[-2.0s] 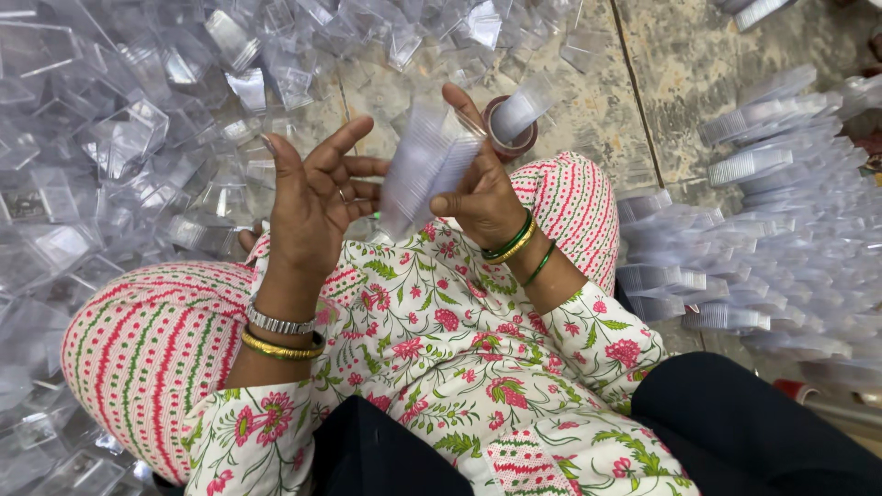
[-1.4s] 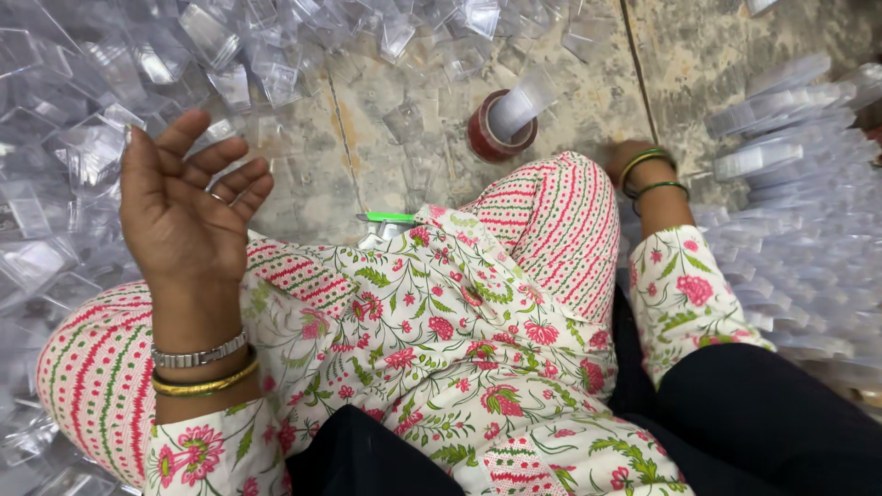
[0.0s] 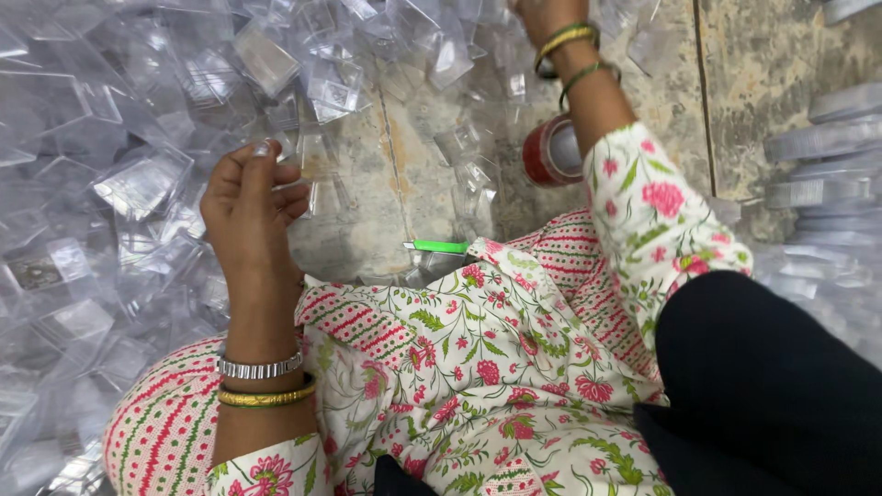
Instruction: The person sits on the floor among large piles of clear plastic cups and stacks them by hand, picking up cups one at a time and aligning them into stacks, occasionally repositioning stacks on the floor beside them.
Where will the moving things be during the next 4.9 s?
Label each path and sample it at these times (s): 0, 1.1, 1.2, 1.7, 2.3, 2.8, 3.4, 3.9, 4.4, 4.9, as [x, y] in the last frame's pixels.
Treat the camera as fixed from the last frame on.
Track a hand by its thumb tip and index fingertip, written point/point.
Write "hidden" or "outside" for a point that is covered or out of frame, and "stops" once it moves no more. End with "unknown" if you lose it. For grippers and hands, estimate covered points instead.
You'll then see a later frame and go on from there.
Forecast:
stack of clear plastic cups: hidden [409, 206] [408, 205] [378, 218] [401, 236] [399, 223] [402, 200] [405, 179] [345, 172] [306, 173]
left hand: [267, 153]/[274, 153] [382, 177]/[408, 170] [380, 178]/[407, 168] [361, 167]/[374, 175] [409, 185]/[426, 191] [400, 177]/[404, 178] [393, 165]/[393, 163] [416, 179]/[407, 170] [333, 145]/[332, 141] [264, 115]/[279, 131]
right hand: [510, 2]/[514, 5] [461, 208]/[454, 196] [479, 197]/[463, 190] [474, 192]/[463, 182] [471, 187]/[467, 169] [424, 255]/[418, 248] [581, 118]/[595, 98] [448, 183]/[438, 157] [473, 107]/[468, 86] [419, 137]/[416, 121]

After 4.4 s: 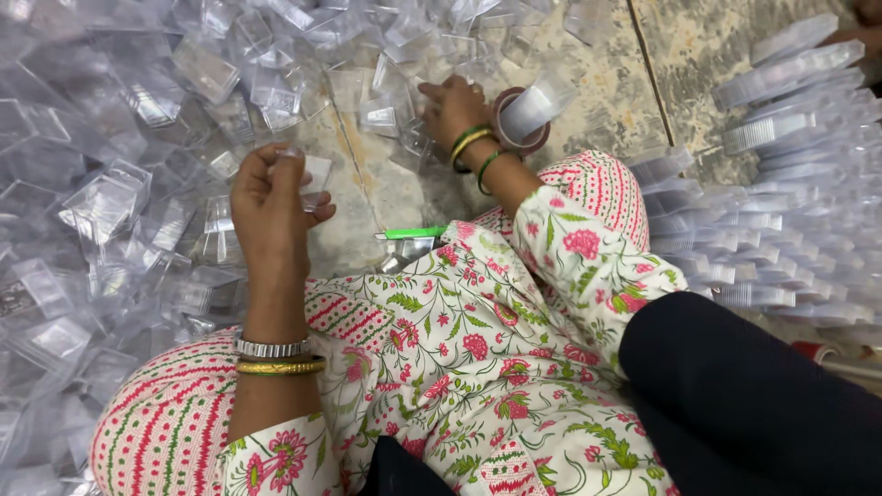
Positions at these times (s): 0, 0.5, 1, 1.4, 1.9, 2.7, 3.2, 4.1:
stack of clear plastic cups: [311, 179] [272, 181] [270, 174] [278, 186] [333, 211] [258, 179] [270, 180] [278, 182]
left hand: [295, 154]/[295, 153] [224, 131]/[242, 146] [230, 129]/[244, 138] [246, 138]/[252, 140] [319, 160]/[331, 159] [200, 135]/[215, 156] [225, 141]/[228, 153] [239, 141]/[239, 154]
right hand: [429, 110]/[422, 92] [382, 144]/[377, 131] [374, 152]/[379, 156] [333, 156]/[332, 141] [373, 209]/[359, 199] [381, 94]/[381, 80] [355, 117]/[352, 105] [356, 148]/[351, 139]

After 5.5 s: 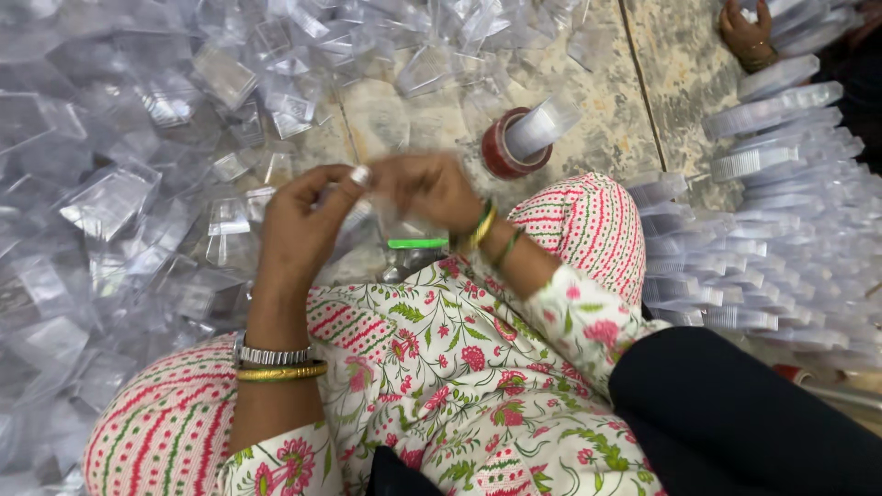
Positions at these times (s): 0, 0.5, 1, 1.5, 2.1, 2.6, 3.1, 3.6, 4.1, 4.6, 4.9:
stack of clear plastic cups: [347, 220] [319, 211] [330, 225] [343, 227] [344, 210] [351, 167] [359, 218] [314, 203] stops
clear plastic cup: hidden [384, 123] [369, 139] [387, 148] [373, 148] hidden hidden hidden hidden hidden hidden
left hand: [357, 178]/[353, 178] [296, 157]/[304, 173] [314, 162]/[325, 188] [327, 160]/[357, 185] [359, 180]/[349, 151] [365, 189]/[338, 134] [375, 202]/[358, 174] [282, 144]/[296, 157] [284, 140]/[296, 158] [285, 133]/[291, 156] [285, 133]/[293, 151]
right hand: [390, 199]/[373, 176] [407, 117]/[382, 81] [374, 133]/[371, 122] [420, 167]/[420, 151] [454, 108]/[446, 118] [413, 154]/[393, 150] [397, 210]/[379, 212] [437, 113]/[436, 109] [403, 129]/[416, 110] [468, 146]/[474, 143] [428, 121]/[425, 111]

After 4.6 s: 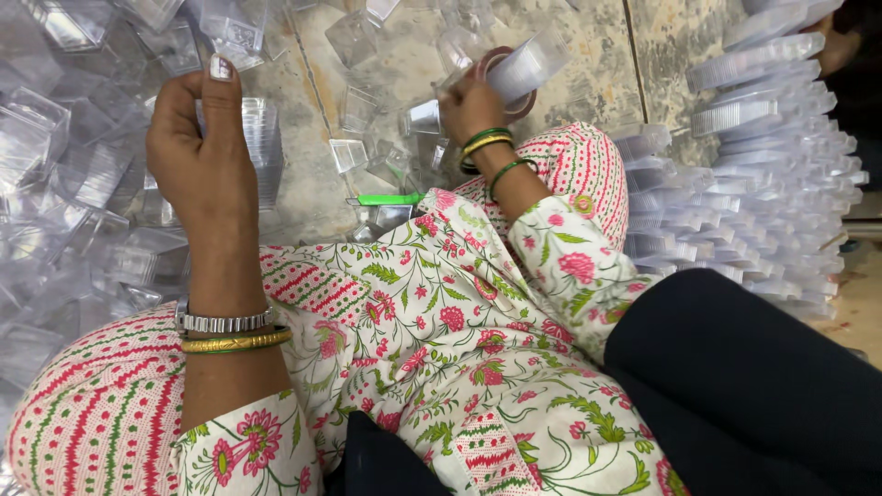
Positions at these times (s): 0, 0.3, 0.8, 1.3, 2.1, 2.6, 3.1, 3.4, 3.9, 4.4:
stack of clear plastic cups: [260, 149] [261, 151] [265, 146] [275, 156] [300, 150] [278, 135] [227, 131] [229, 121] [236, 113] [242, 108]
short stack of clear plastic cups: hidden hidden hidden hidden hidden [313, 21] [338, 36] [335, 37] [341, 65] [347, 62]
small clear plastic cup: [349, 154] [349, 154] [312, 150] [353, 118] hidden hidden hidden hidden hidden hidden
left hand: [218, 66]/[229, 96] [218, 66]/[231, 90] [226, 67]/[232, 88] [243, 78]/[256, 108] [261, 90]/[289, 97] [191, 74]/[257, 59] [129, 86]/[172, 64] [146, 67]/[155, 54] [165, 57]/[173, 41] [174, 44]/[177, 39]
right hand: [436, 94]/[443, 92] [391, 63]/[388, 52] [338, 137]/[321, 138] [384, 137]/[378, 125] outside/[322, 7] [327, 57]/outside [378, 87]/[373, 58] [351, 48]/[344, 16] [344, 104]/[343, 83] [352, 110]/[337, 83]

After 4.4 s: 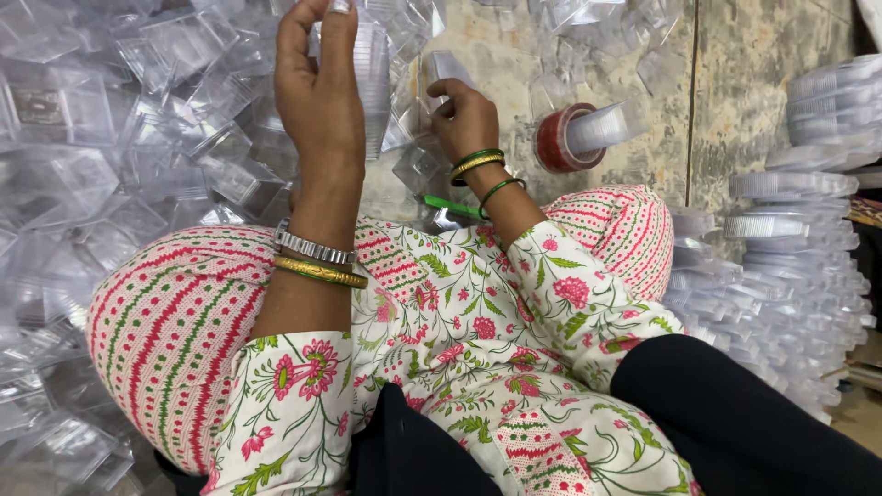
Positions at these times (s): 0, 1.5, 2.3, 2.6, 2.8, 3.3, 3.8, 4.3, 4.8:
stack of clear plastic cups: [367, 83] [400, 131] [380, 104] [386, 102] [383, 91] [380, 96] [381, 96] [379, 90] [383, 119]
small clear plastic cup: [418, 168] [418, 168] [418, 168] [418, 168] [418, 168] [418, 168] [404, 180] [439, 137] [484, 122]
left hand: [339, 13]/[338, 10] [400, 63]/[414, 61] [358, 30]/[369, 27] [361, 22]/[372, 22] [350, 15]/[360, 16] [349, 15]/[354, 35] [348, 13]/[351, 37] [349, 16]/[350, 10] [367, 43]/[382, 56]
right hand: [437, 119]/[433, 92] [484, 115]/[483, 89] [462, 144]/[479, 130] [455, 146]/[445, 114] [462, 156]/[465, 117] [421, 151]/[433, 118] [411, 200]/[404, 160] [452, 150]/[443, 116] [509, 129]/[468, 105]

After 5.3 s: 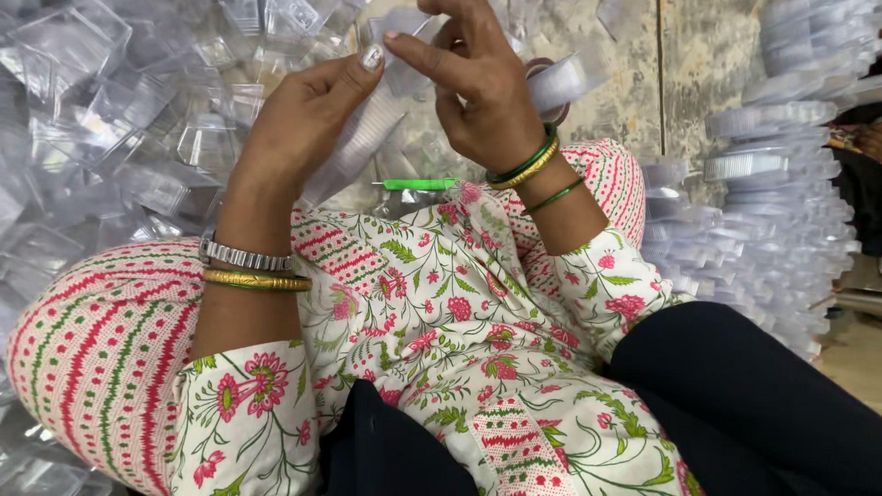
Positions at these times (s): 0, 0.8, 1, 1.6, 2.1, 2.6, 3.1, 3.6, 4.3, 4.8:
stack of clear plastic cups: [361, 131] [374, 116] [368, 118] [387, 168] [434, 184] [454, 201] [458, 204] stops
left hand: [373, 66]/[381, 86] [311, 19]/[393, 43] [302, 18]/[374, 56] [370, 74]/[399, 117] [348, 112]/[407, 111] [379, 146]/[441, 143] [403, 158]/[446, 145] [476, 217]/[466, 142] [474, 227]/[472, 153] [470, 232]/[475, 161]
right hand: [454, 84]/[397, 46] [449, 133]/[446, 120] [446, 123]/[439, 113] [445, 140]/[437, 146] [498, 161]/[500, 134] [515, 184]/[507, 142] [511, 191]/[501, 133] [503, 188]/[500, 170] [500, 180]/[495, 175] [508, 178]/[495, 179]

